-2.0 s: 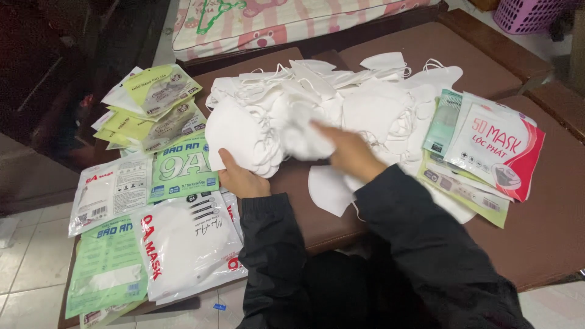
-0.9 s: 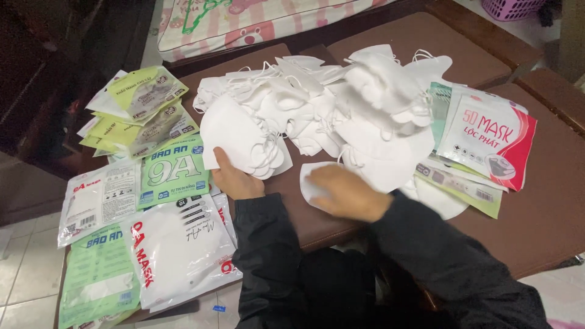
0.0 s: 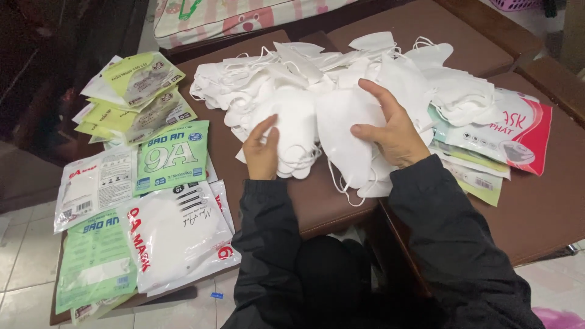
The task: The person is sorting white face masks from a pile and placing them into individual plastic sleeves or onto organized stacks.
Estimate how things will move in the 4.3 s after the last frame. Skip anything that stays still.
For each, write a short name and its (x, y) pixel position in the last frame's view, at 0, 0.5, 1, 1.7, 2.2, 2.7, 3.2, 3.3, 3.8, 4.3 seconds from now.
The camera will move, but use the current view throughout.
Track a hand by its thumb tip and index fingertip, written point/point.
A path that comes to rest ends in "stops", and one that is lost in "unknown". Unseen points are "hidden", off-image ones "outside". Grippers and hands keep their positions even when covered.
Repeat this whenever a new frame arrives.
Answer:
stack of white face masks: (291, 131) (304, 136) (312, 142) (307, 140) (306, 139) (306, 139) (318, 154) (312, 146) (305, 142) (303, 140)
white face mask: (347, 133) (346, 130) (315, 119) (309, 134) (308, 133) (306, 132) hidden hidden hidden hidden
white face mask: hidden hidden hidden hidden (371, 145) (365, 119) (323, 141) (314, 130) (306, 129) (303, 127)
left hand: (275, 130)/(268, 114) (291, 132)/(281, 109) (315, 138)/(310, 124) (285, 131)/(289, 124) (288, 131)/(289, 121) (288, 126)/(290, 119) (305, 133)/(303, 130) (293, 128)/(291, 126) (283, 125)/(280, 124) (279, 124)/(275, 122)
right hand: (352, 128)/(365, 82) (353, 119)/(364, 90) (321, 141)/(326, 104) (380, 132)/(377, 123) (376, 135)/(374, 128) (392, 99)/(389, 93) (347, 121)/(345, 113) (367, 114)/(366, 102) (401, 108)/(403, 93) (379, 138)/(375, 127)

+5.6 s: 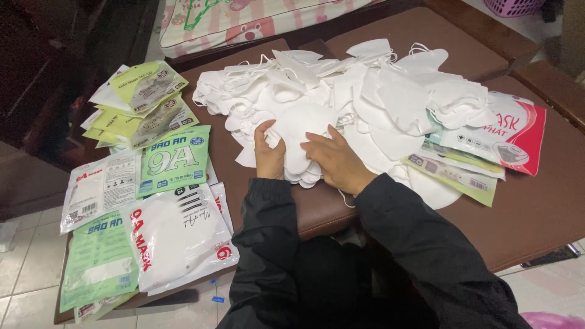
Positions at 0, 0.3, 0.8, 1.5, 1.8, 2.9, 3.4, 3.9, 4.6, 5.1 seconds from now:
white face mask: (306, 133) (307, 135) (297, 127) (301, 131) (302, 131) (302, 131) (301, 130) (301, 131) (300, 132) hidden
white face mask: hidden hidden hidden hidden hidden hidden hidden hidden (352, 132) (334, 110)
loose bunch of white face masks: hidden hidden hidden (382, 133) (382, 133) (382, 134) (377, 111) (385, 109) (405, 105) (405, 105)
left hand: (282, 133)/(273, 122) (272, 126)/(284, 132) (271, 129)/(270, 133) (278, 130)/(274, 133) (278, 130)/(275, 133) (279, 130)/(276, 133) (276, 130)/(274, 133) (276, 129)/(274, 132) (277, 130)/(275, 132) (281, 130)/(280, 132)
right hand: (312, 157)/(310, 157) (311, 158)/(309, 159) (351, 150)/(363, 139) (355, 148)/(359, 145) (350, 149)/(357, 141) (341, 156)/(343, 138) (397, 89)/(408, 83) (396, 99)/(438, 79) (351, 158)/(344, 120) (353, 113)/(352, 107)

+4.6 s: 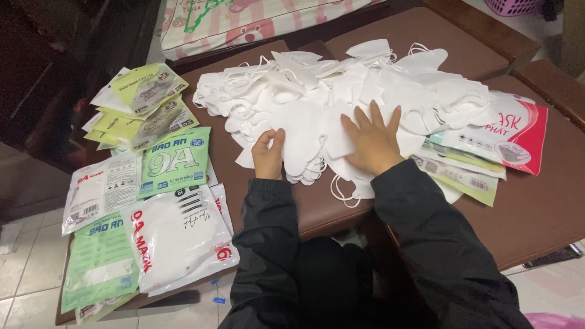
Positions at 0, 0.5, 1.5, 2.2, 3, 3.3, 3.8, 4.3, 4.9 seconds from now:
stack of white face masks: (303, 143) (301, 144) (305, 143) (294, 137) (314, 144) (320, 149) (292, 138) (297, 136) (298, 145)
white face mask: (352, 133) (334, 110) (304, 136) (292, 131) hidden hidden hidden hidden hidden
white face mask: hidden hidden (364, 148) (337, 145) (318, 143) (321, 149) (287, 132) (297, 134) hidden
white face mask: hidden hidden hidden hidden hidden hidden (391, 112) (377, 90) (303, 134)
left hand: (277, 130)/(276, 133) (281, 130)/(280, 132) (280, 131)/(275, 127) (284, 126)/(273, 123) (300, 137)/(298, 124) (316, 144)/(291, 115) (277, 133)/(276, 124) (287, 130)/(286, 123) (282, 129)/(283, 126)
right hand: (351, 159)/(344, 120) (353, 114)/(352, 107) (341, 160)/(340, 139) (363, 107)/(360, 103) (337, 126)/(347, 113) (336, 130)/(341, 109) (388, 123)/(400, 101) (410, 86)/(410, 83) (316, 147)/(320, 145)

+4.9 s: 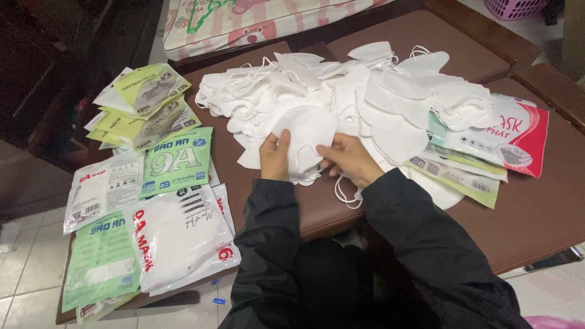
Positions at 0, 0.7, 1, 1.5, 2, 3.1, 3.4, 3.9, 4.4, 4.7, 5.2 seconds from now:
stack of white face masks: (300, 146) (246, 137) (249, 135) (259, 135) (267, 137) (280, 136) (288, 139) (263, 132) (274, 135) (298, 139) (276, 135)
white face mask: (304, 135) (242, 131) (245, 128) (257, 130) hidden hidden hidden hidden hidden hidden hidden
white face mask: hidden (301, 140) (303, 139) (339, 89) (271, 131) hidden hidden hidden hidden hidden hidden
white face mask: hidden hidden hidden (308, 144) (308, 144) (312, 120) (292, 133) (260, 126) (272, 128) hidden hidden
white face mask: hidden hidden hidden hidden hidden hidden hidden (308, 148) (340, 114) (307, 140) (275, 128)
left hand: (283, 130)/(284, 127) (232, 140)/(229, 129) (234, 140)/(232, 129) (246, 129)/(245, 124) (252, 135)/(234, 130) (261, 126)/(267, 119) (262, 131)/(262, 127) (239, 134)/(241, 134) (262, 135)/(263, 125) (289, 139)/(284, 128) (256, 138)/(251, 125)
right hand: (318, 148)/(321, 146) (312, 167)/(307, 148) (310, 161)/(307, 150) (345, 120)/(343, 114) (319, 148)/(315, 137) (323, 144)/(320, 137) (317, 150)/(315, 139) (316, 170)/(312, 154) (346, 121)/(346, 109) (308, 156)/(306, 136) (315, 169)/(319, 150)

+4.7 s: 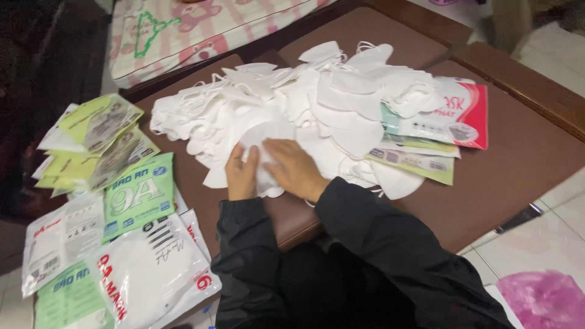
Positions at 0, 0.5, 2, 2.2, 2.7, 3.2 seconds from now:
stack of white face masks: (259, 146) (236, 146) (268, 155) (263, 159) (279, 148) (285, 155)
white face mask: (267, 146) (234, 139) hidden hidden hidden hidden
white face mask: hidden (283, 150) (265, 152) (260, 151) hidden hidden
left hand: (249, 149)/(244, 138) (216, 153)/(208, 140) (239, 145)/(241, 140) (246, 147)/(230, 132) (271, 180)/(265, 144) (281, 156)/(267, 139)
right hand: (268, 162)/(263, 143) (282, 173)/(283, 154) (296, 129)/(293, 106) (285, 145)/(276, 117) (297, 165)/(294, 142) (294, 162)/(298, 149)

